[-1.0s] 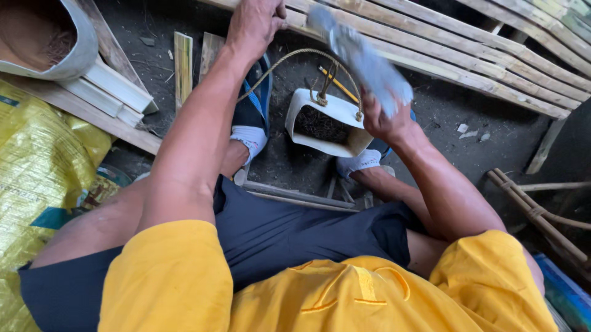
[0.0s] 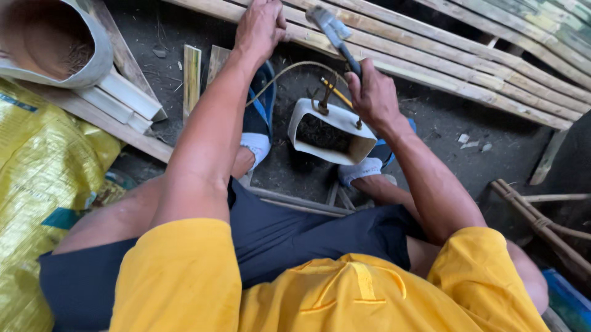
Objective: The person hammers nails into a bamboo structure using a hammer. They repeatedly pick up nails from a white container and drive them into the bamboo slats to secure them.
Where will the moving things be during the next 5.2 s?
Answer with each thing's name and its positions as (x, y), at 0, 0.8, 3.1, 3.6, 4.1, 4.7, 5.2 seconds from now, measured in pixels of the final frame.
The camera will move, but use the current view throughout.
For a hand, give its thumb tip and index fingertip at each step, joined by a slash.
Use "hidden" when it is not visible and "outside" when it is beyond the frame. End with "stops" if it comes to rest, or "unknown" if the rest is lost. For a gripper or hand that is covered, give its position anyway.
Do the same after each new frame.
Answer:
claw hammer with black and yellow handle: (344, 49) (363, 46) hidden outside (421, 0) (436, 106) (405, 114)
left hand: (284, 34)/(278, 23) (325, 115)/(327, 112) unknown
right hand: (351, 75)/(362, 70) (362, 77)/(373, 80) outside outside (417, 14)/(434, 14) (439, 129)/(446, 132) (402, 133)/(400, 139)

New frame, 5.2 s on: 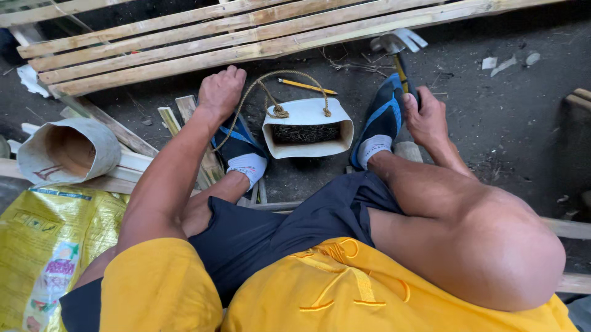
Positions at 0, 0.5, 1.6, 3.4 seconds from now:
claw hammer with black and yellow handle: (401, 67) (392, 76) (384, 85) outside
left hand: (237, 81)/(238, 79) (245, 87)/(238, 87) (298, 128)/(302, 116) unknown
right hand: (404, 93)/(410, 98) (392, 104)/(396, 111) (383, 107)/(387, 107) (454, 16)/(451, 26)

